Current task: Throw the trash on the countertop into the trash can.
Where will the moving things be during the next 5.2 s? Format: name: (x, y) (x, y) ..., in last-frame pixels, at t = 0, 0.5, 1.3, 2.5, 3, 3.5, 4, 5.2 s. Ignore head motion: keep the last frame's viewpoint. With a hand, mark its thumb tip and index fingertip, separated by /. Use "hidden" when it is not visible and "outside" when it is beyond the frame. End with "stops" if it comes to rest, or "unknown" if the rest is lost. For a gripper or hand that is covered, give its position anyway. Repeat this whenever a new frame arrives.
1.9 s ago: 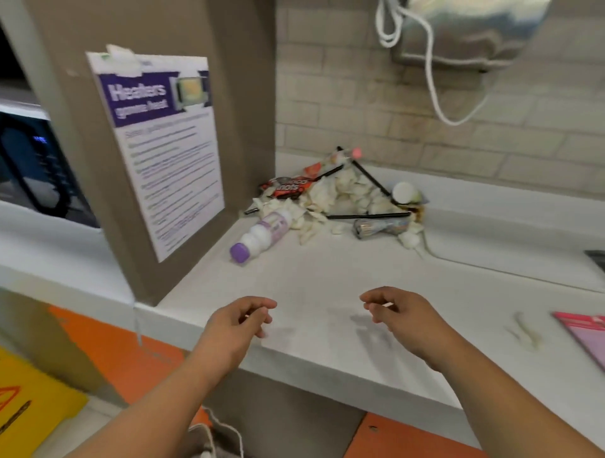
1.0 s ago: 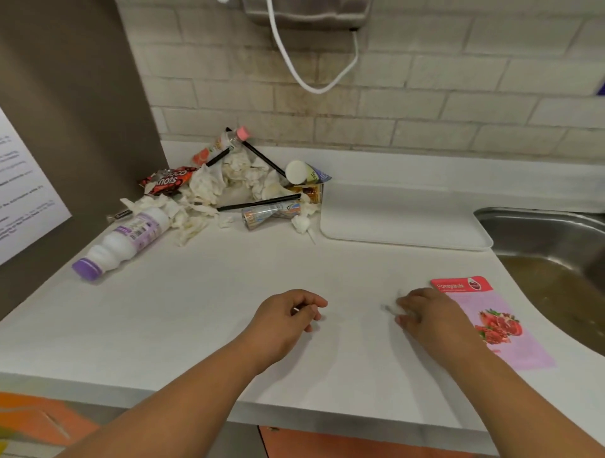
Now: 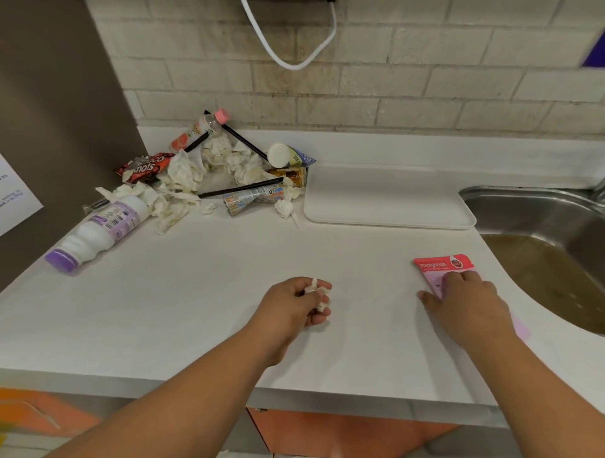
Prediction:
small white tissue scrap: (317, 294) (198, 316) outside outside outside hidden hidden hidden
pink pomegranate sachet: (458, 283) (354, 252) outside outside stops
left hand: (320, 290)/(330, 288) (227, 303)/(238, 299) outside outside outside outside outside outside
right hand: (424, 289)/(449, 282) (366, 256)/(368, 259) outside outside outside outside outside (71, 275)/(56, 281)

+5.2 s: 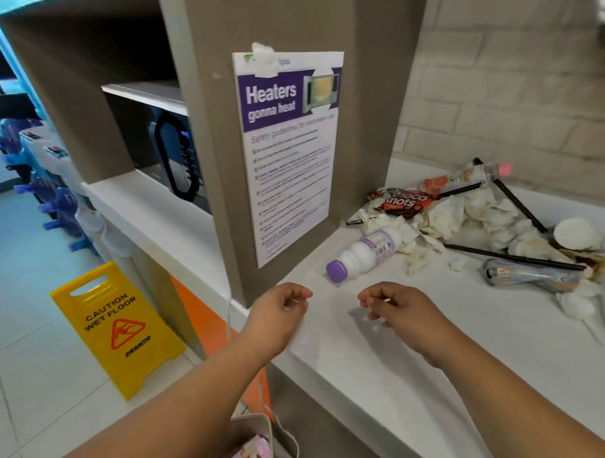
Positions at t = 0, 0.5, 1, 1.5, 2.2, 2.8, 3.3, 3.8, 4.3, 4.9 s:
white bottle with purple cap: (365, 254) (367, 253) (367, 252) (377, 256) (264, 275) (167, 413) (186, 457) outside outside outside
silver printed drink can: (531, 275) (531, 275) (520, 277) (478, 261) (341, 271) (237, 413) (253, 447) (254, 442) (252, 453) (252, 453)
left hand: (305, 301)/(312, 295) (353, 282)/(340, 246) (352, 255)/(343, 238) (377, 258)/(371, 229) (270, 243)/(252, 217) (159, 398)/(152, 376) (171, 442)/(168, 424) outside/(179, 452) outside/(196, 450) (196, 448)/(197, 437)
right hand: (369, 300)/(359, 302) (450, 271)/(442, 267) (499, 279)/(488, 247) (471, 264)/(467, 233) (357, 259)/(346, 208) (225, 411)/(210, 376) (240, 432)/(233, 410) (251, 444)/(245, 420) (249, 448)/(249, 440) (237, 423)/(233, 420)

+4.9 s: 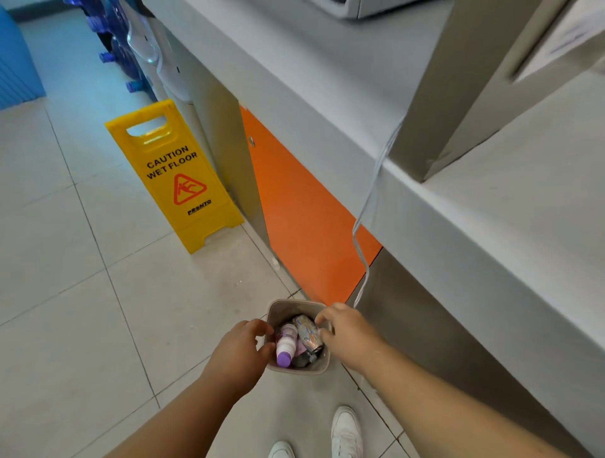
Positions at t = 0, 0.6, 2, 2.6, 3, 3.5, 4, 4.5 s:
left hand: (274, 339)/(274, 327) (304, 336)/(316, 336) outside outside outside outside outside outside
right hand: (321, 324)/(314, 319) (444, 332)/(416, 318) outside outside outside outside outside outside

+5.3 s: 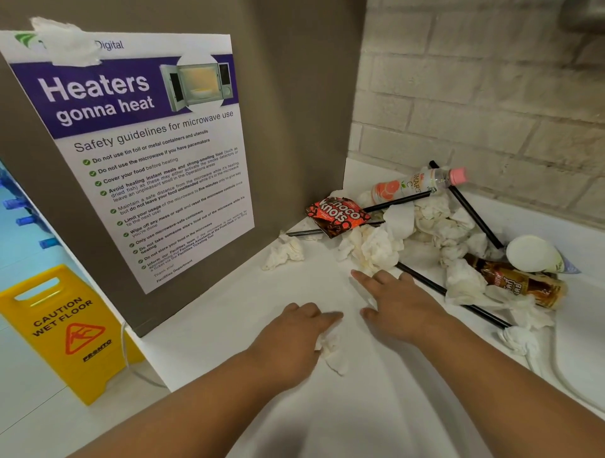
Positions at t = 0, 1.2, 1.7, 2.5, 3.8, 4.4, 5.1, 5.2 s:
twisted stained tissue strip: (330, 350) (324, 359) (324, 357) hidden (197, 344) (78, 441) outside outside
large white tissue: (377, 247) (434, 245) (370, 353) (327, 373) (246, 389) outside outside outside
left hand: (323, 336)/(344, 306) (304, 348)/(341, 320) (310, 350)/(332, 334) (316, 354)/(314, 339) (187, 346)/(190, 347) (63, 442)/(63, 447) outside outside
right hand: (359, 305)/(354, 268) (437, 233)/(429, 221) (371, 346)/(355, 315) (347, 360)/(317, 314) (281, 363)/(284, 361) (113, 457)/outside outside/(185, 457) outside/(183, 457)

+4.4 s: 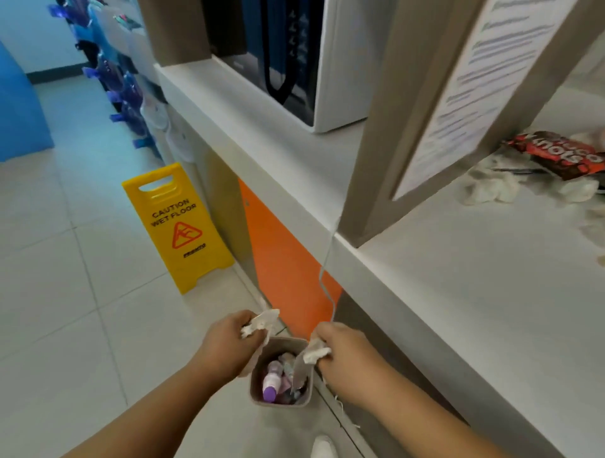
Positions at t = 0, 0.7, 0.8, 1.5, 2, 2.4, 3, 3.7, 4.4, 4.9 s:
twisted stained tissue strip: (260, 328) (237, 367) (243, 367) (279, 352) (283, 357) (285, 363) (285, 363) hidden hidden hidden
large white tissue: (309, 359) (293, 361) (289, 366) hidden hidden hidden hidden hidden hidden hidden
left hand: (262, 327)/(263, 331) (240, 359)/(241, 363) (247, 355)/(245, 362) (290, 350)/(279, 339) (283, 345)/(275, 343) (263, 349)/(266, 346) (308, 318)/(315, 311) (564, 299)/(582, 297) outside outside
right hand: (324, 354)/(308, 353) (296, 361)/(295, 359) (292, 361)/(292, 359) (279, 352)/(272, 349) (290, 356)/(285, 361) (285, 344)/(280, 346) (357, 290)/(341, 288) outside outside outside

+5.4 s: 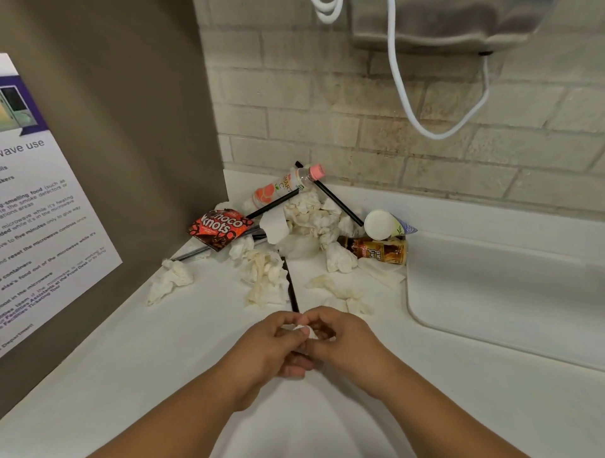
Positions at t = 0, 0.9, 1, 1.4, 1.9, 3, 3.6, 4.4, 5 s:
small crumpled tissue wad: (304, 332) hidden hidden hidden hidden outside hidden hidden hidden
white plastic fork with tissue: (342, 294) (332, 309) (333, 315) (357, 310) (355, 312) (193, 353) outside outside outside
black plastic straw: (290, 286) (290, 286) (290, 286) (293, 281) (283, 276) outside hidden outside outside
left hand: (309, 330)/(311, 324) (296, 318)/(300, 306) (294, 318)/(300, 299) (293, 322)/(327, 288) (291, 324)/(318, 318) (19, 325)/(21, 302) outside outside outside
right hand: (297, 340)/(294, 324) (337, 331)/(326, 298) (338, 336)/(327, 304) (364, 322)/(353, 297) (362, 325)/(349, 301) (248, 344)/(209, 327) outside outside outside

